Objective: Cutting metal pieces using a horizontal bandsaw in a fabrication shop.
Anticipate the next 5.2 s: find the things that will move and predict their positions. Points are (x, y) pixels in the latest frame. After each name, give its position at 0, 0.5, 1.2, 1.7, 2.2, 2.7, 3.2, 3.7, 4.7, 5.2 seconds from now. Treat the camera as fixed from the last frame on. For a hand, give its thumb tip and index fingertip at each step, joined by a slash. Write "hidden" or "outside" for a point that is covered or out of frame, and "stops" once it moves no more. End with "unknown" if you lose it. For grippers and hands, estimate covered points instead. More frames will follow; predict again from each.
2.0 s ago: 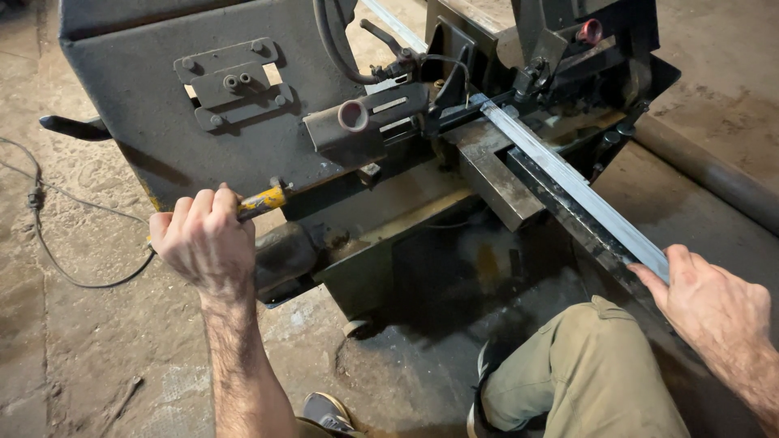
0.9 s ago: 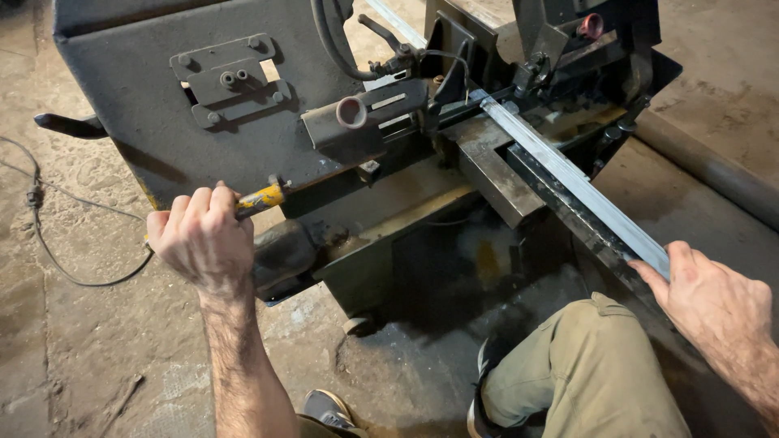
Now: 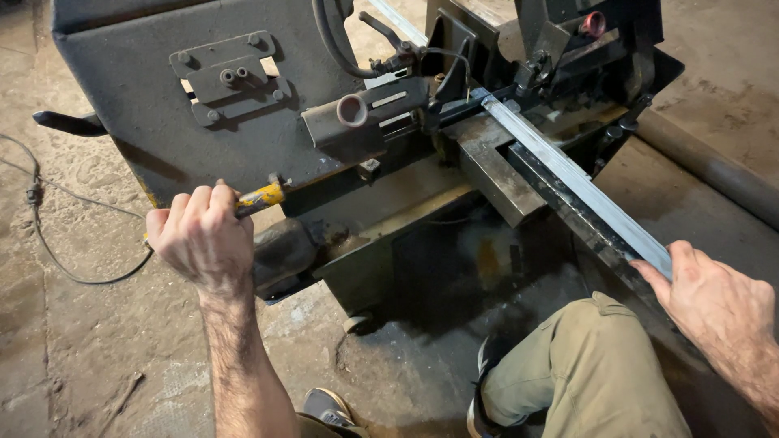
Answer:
right hand: (637, 269)/(682, 272) (639, 273)/(685, 275) (640, 275)/(687, 277) (641, 278)/(688, 278) (640, 278)/(687, 279) (643, 281)/(685, 276) stops

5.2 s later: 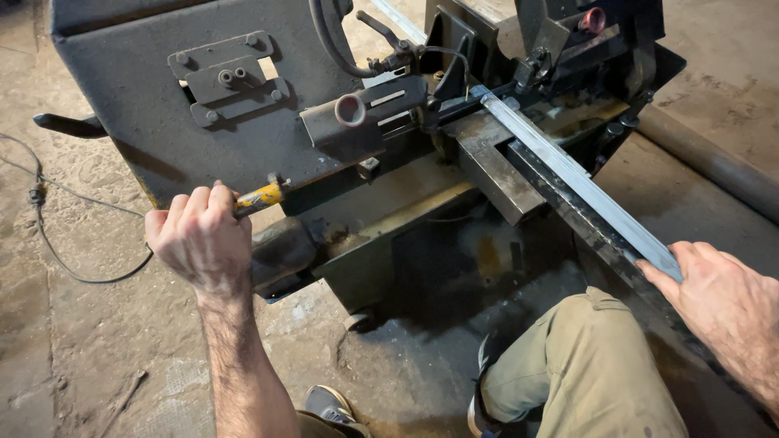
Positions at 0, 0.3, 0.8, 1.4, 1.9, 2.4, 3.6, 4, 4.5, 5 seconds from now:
right hand: (642, 274)/(682, 266) (659, 283)/(666, 262) (643, 272)/(683, 264) (649, 277)/(678, 259) (644, 268)/(677, 258) stops

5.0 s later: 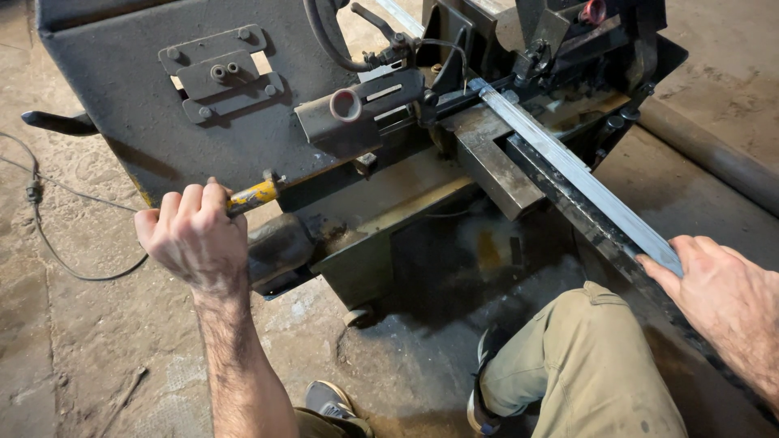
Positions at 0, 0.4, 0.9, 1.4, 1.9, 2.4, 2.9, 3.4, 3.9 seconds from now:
right hand: (645, 267)/(682, 258) (643, 267)/(681, 256) (644, 266)/(681, 256) (658, 276)/(664, 255) (642, 266)/(677, 255) (642, 268)/(678, 256) (641, 267)/(678, 258) (656, 274)/(659, 253) (641, 261)/(683, 257)

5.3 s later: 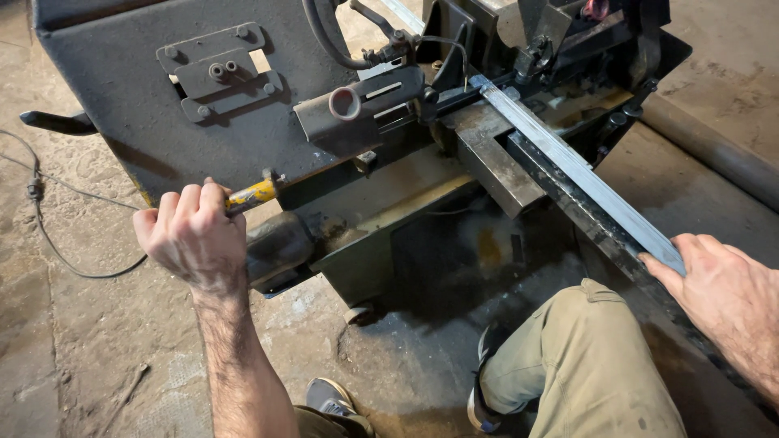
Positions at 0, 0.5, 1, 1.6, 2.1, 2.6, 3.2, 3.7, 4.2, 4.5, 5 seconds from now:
right hand: (652, 272)/(678, 255) (647, 269)/(683, 261) (647, 269)/(687, 262) (647, 266)/(688, 261) (648, 268)/(690, 263) (648, 270)/(690, 262) (653, 276)/(682, 261) (648, 273)/(691, 269) (650, 274)/(691, 268) (651, 275)/(689, 266) (653, 274)/(695, 271)

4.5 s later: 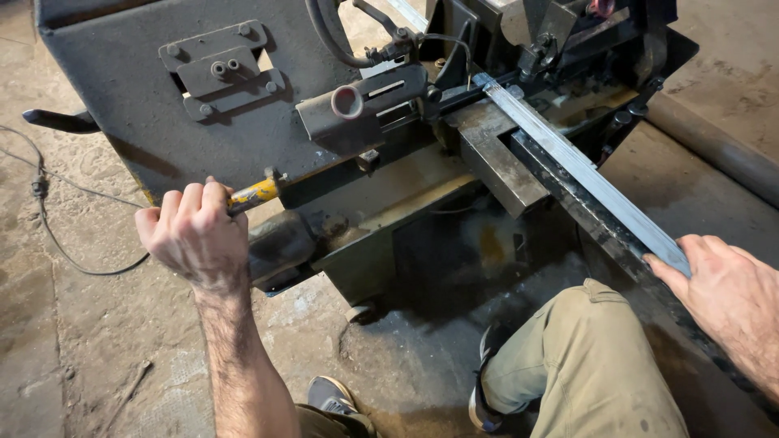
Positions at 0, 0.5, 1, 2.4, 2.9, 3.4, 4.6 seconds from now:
gray bandsaw head with yellow handle: (292, 77) (292, 79) (292, 80) (291, 69) (392, 44) (474, 23) (295, 92)
right hand: (650, 268)/(688, 259) (651, 267)/(693, 263) (651, 265)/(693, 262) (633, 253)/(663, 237) (561, 254)/(586, 244) (555, 255)/(577, 246) (633, 272)/(671, 269)

